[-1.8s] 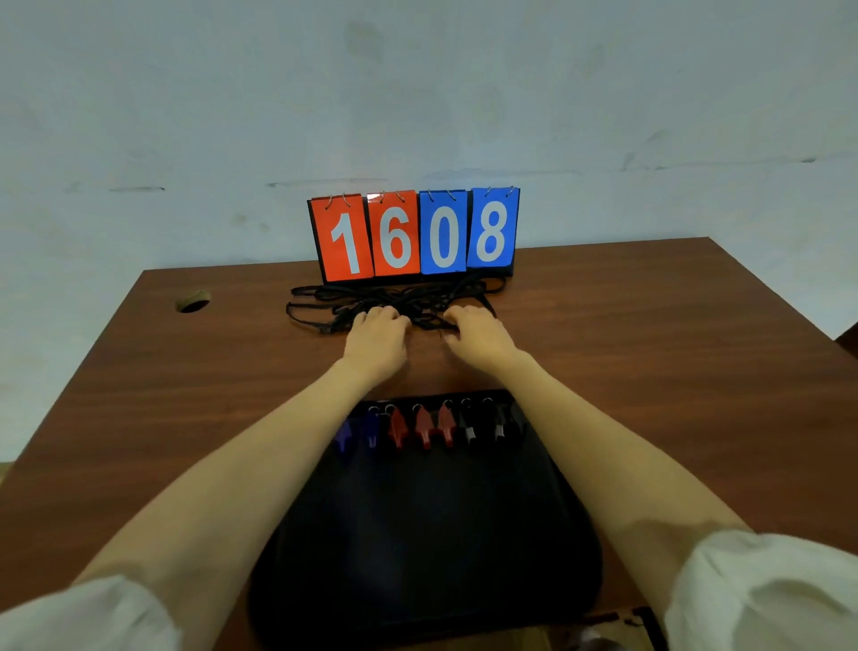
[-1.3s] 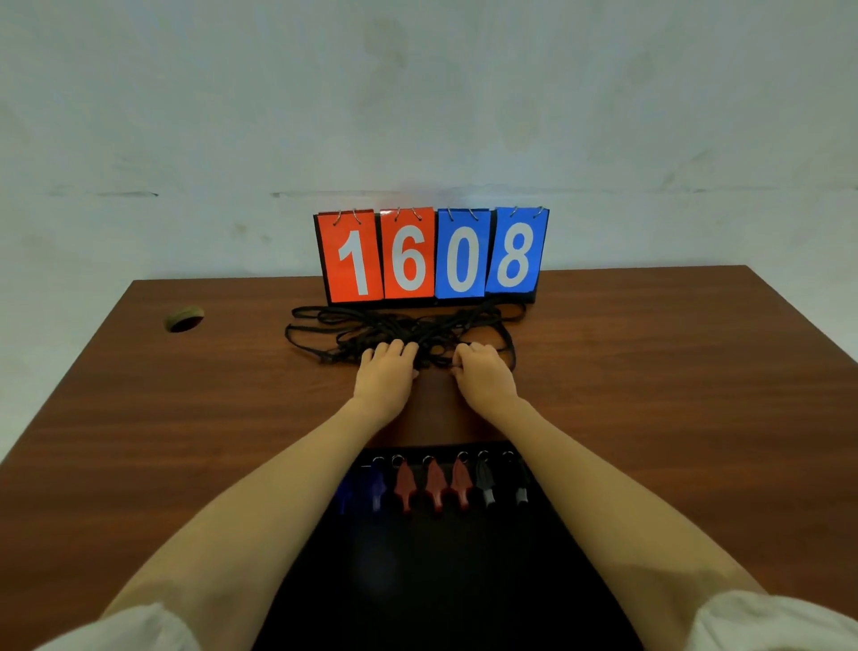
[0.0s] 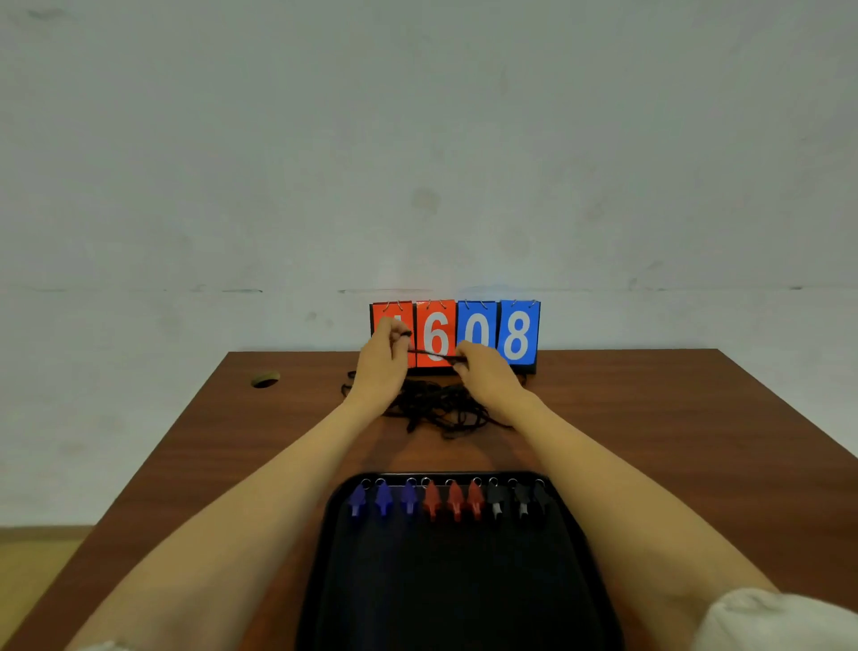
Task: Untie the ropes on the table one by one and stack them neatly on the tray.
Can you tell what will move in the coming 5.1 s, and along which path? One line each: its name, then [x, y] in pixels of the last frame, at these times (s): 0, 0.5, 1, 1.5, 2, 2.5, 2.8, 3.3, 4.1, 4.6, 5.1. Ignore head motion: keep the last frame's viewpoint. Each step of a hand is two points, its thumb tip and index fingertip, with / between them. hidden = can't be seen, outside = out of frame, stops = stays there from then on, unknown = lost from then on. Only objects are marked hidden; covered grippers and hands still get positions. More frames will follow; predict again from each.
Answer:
black lanyard rope: [432, 354] [427, 337] [442, 330] [449, 334] [436, 359] [463, 273] [452, 357] [445, 492] [457, 592] [451, 565] [453, 583]
left hand: [401, 334]/[405, 330] [400, 344]/[396, 346] [432, 303]/[438, 319] [405, 272]/[421, 269] [456, 310]/[434, 254] [448, 266]/[459, 278] [394, 366]/[402, 377] [359, 505]/[348, 519] [350, 593]/[352, 591] [354, 564]/[356, 565] [361, 585]/[361, 573]
right hand: [455, 360]/[455, 361] [500, 322]/[498, 327] [454, 288]/[452, 314] [432, 275]/[425, 277] [461, 260]/[462, 261] [521, 250]/[512, 245] [554, 334]/[544, 335] [560, 478]/[559, 485] [591, 580]/[589, 591] [577, 543]/[573, 565] [586, 570]/[583, 567]

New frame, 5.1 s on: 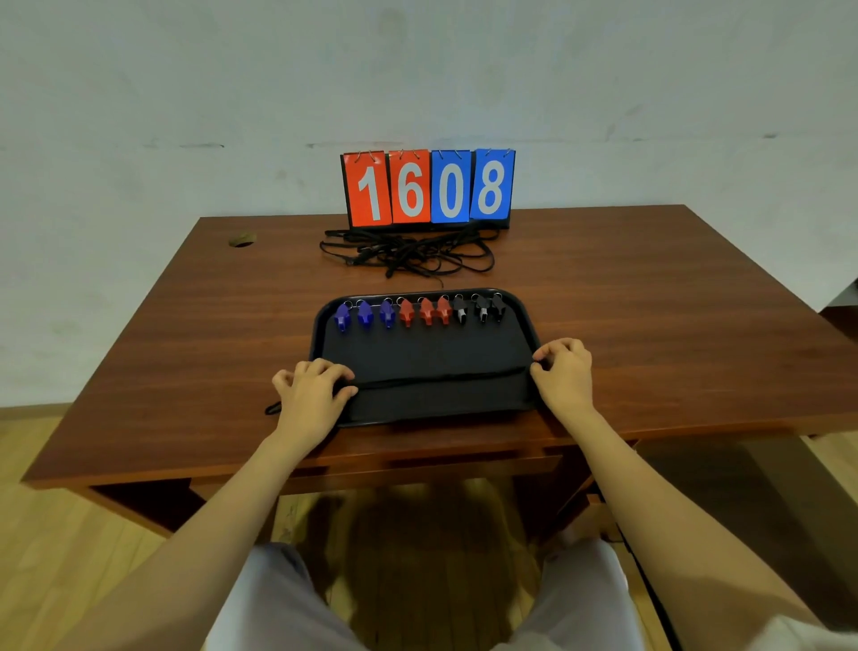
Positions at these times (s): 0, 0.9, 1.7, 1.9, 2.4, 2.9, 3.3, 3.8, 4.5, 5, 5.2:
black lanyard rope: hidden hidden hidden hidden hidden [406, 176] [414, 80] [426, 87] [426, 283] [432, 362] [433, 373]
left hand: [351, 381]/[350, 375] [374, 375]/[379, 373] [420, 272]/[419, 268] [401, 265]/[406, 261] [389, 270]/[394, 263] [414, 181]/[415, 195] [388, 107]/[392, 118] [340, 88]/[343, 102] [326, 283]/[335, 289] [347, 361]/[343, 365] [349, 372]/[345, 376]
right hand: [539, 363]/[537, 362] [541, 366]/[534, 360] [446, 267]/[443, 260] [428, 263]/[427, 259] [425, 259]/[427, 259] [419, 150]/[416, 157] [507, 13]/[496, 20] [530, 66]/[531, 81] [536, 273]/[546, 285] [549, 343]/[553, 360] [550, 358]/[556, 369]

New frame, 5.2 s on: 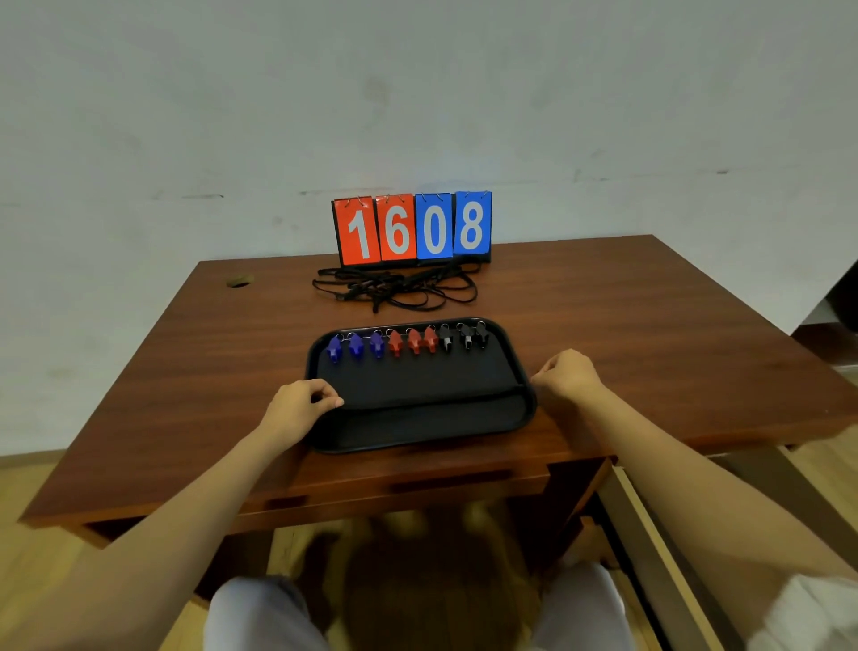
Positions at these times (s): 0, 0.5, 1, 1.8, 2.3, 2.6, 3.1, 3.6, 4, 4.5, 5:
black lanyard rope: hidden hidden hidden hidden hidden hidden [446, 241] [406, 118] [398, 81] [400, 176] [409, 246]
left hand: [341, 401]/[337, 405] [341, 409]/[337, 413] [350, 409]/[347, 399] [413, 308]/[410, 310] [414, 289]/[414, 279] [412, 295]/[413, 284] [425, 252]/[416, 240] [411, 113]/[412, 124] [357, 84]/[360, 93] [319, 165]/[324, 178] [312, 241]/[311, 242]
right hand: [531, 380]/[538, 390] [532, 384]/[539, 393] [515, 385]/[507, 375] [455, 298]/[454, 280] [444, 276]/[435, 271] [443, 277]/[441, 274] [444, 203]/[447, 207] [465, 59]/[456, 67] [507, 24]/[502, 38] [503, 117]/[495, 116] [518, 233]/[511, 244]

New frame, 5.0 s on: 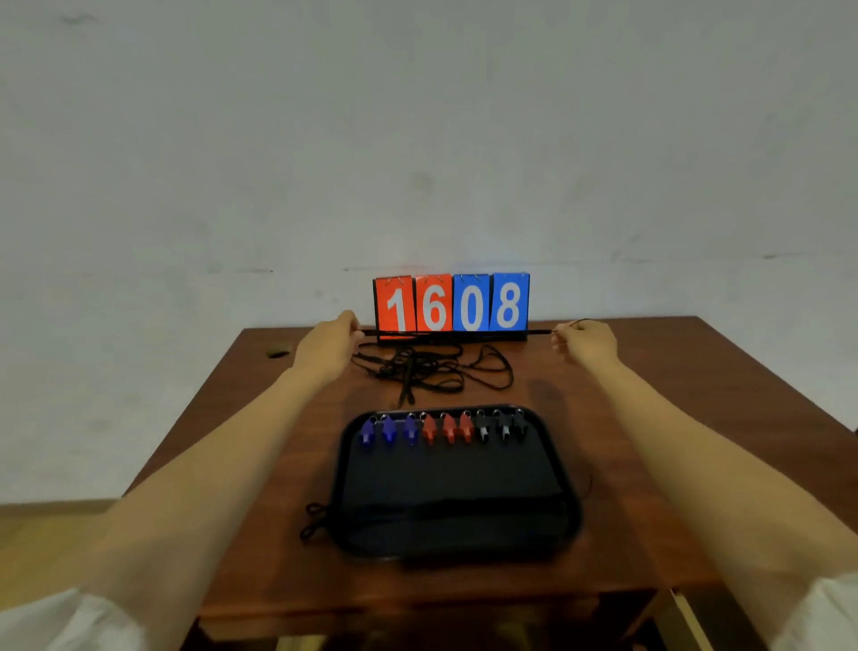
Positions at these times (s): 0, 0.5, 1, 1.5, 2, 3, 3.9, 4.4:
black lanyard rope: [449, 333] [456, 449] [456, 497] [456, 500] [455, 501] [446, 506] stops
black lanyard rope: hidden hidden hidden hidden hidden hidden [470, 320] [463, 237]
left hand: [356, 331]/[354, 330] [355, 441]/[353, 448] [363, 486]/[360, 492] [365, 492]/[364, 491] [401, 508]/[401, 490] [428, 375]/[431, 358] [462, 341]/[449, 319] [462, 239]/[466, 247]
right hand: [562, 328]/[554, 337] [569, 439]/[573, 455] [579, 485]/[583, 495] [576, 485]/[584, 469] [548, 499]/[544, 489] [482, 369]/[469, 354] [482, 291]/[474, 293] [522, 197]/[501, 188]

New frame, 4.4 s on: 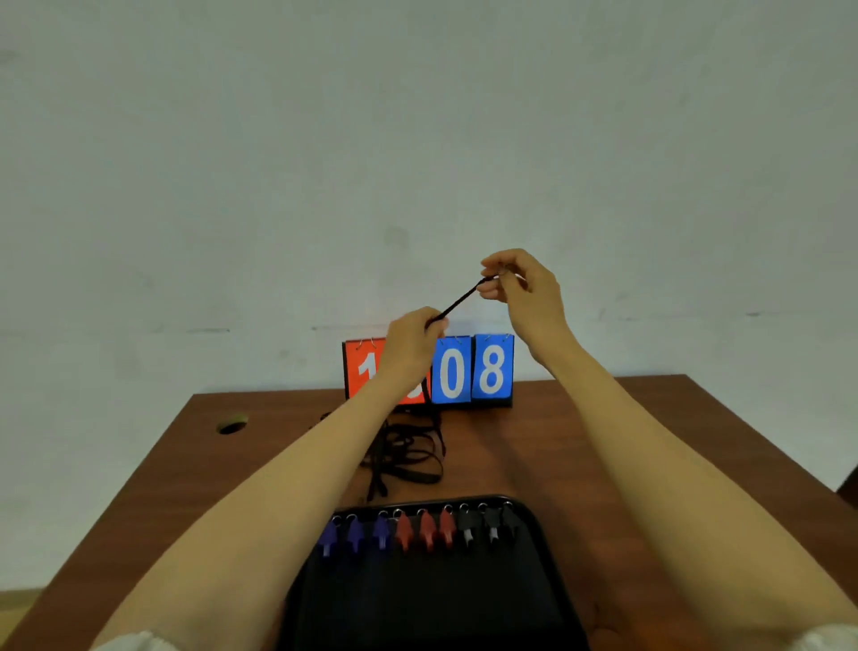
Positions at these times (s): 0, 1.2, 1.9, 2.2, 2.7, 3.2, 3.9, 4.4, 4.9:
black lanyard rope: [442, 314] [436, 510] [438, 632] [436, 627] [437, 629] [440, 628] [413, 633] stops
left hand: [442, 317]/[446, 325] [302, 527]/[315, 518] [302, 633]/[305, 643] [298, 622]/[303, 635] [338, 626]/[335, 609] [364, 643]/[359, 611] [348, 487]/[355, 471] [346, 469]/[355, 449] [390, 421]/[388, 406]
right hand: [510, 276]/[486, 266] [594, 495]/[581, 493] [587, 607]/[594, 620] [581, 596]/[591, 617] [558, 608]/[554, 593] [541, 613]/[532, 592] [398, 473]/[400, 473] [380, 470]/[387, 465] [393, 417]/[388, 418]

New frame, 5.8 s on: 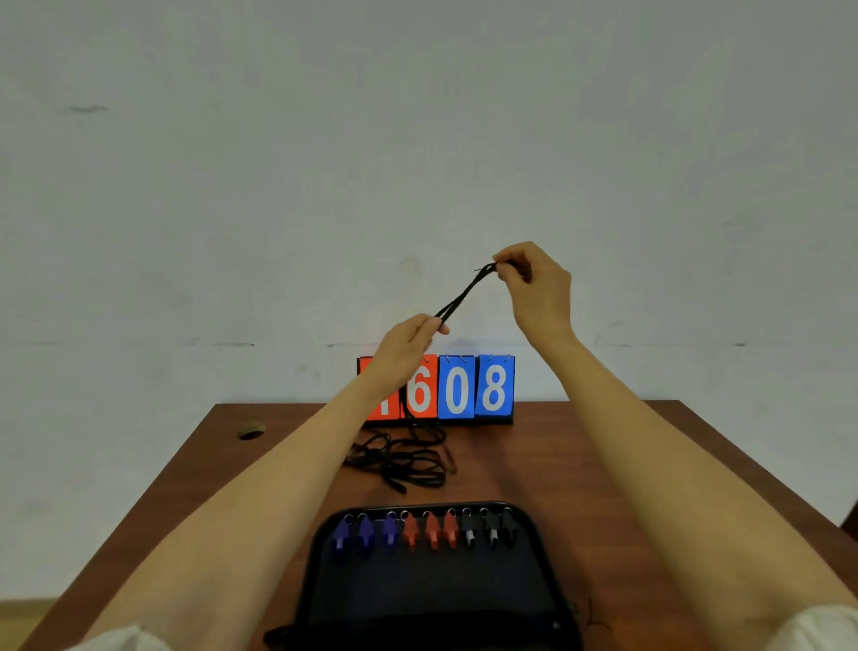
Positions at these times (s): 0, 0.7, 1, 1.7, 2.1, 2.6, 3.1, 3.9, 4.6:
black lanyard rope: [441, 315] [440, 429] [384, 569] [378, 575] [380, 568] [427, 568] [439, 605] [442, 610] [424, 610]
left hand: [434, 317]/[448, 331] [342, 430]/[349, 428] [322, 502]/[330, 501] [336, 541]/[349, 537] [328, 539]/[341, 534] [317, 561]/[327, 561] [323, 587]/[330, 590] [363, 608]/[365, 593] [379, 485]/[378, 474]
right hand: [506, 264]/[496, 259] [553, 416]/[546, 426] [556, 491]/[546, 502] [438, 567]/[433, 555] [451, 564]/[445, 566] [529, 561]/[526, 566] [560, 580]/[557, 591] [538, 600]/[524, 586] [421, 486]/[414, 469]

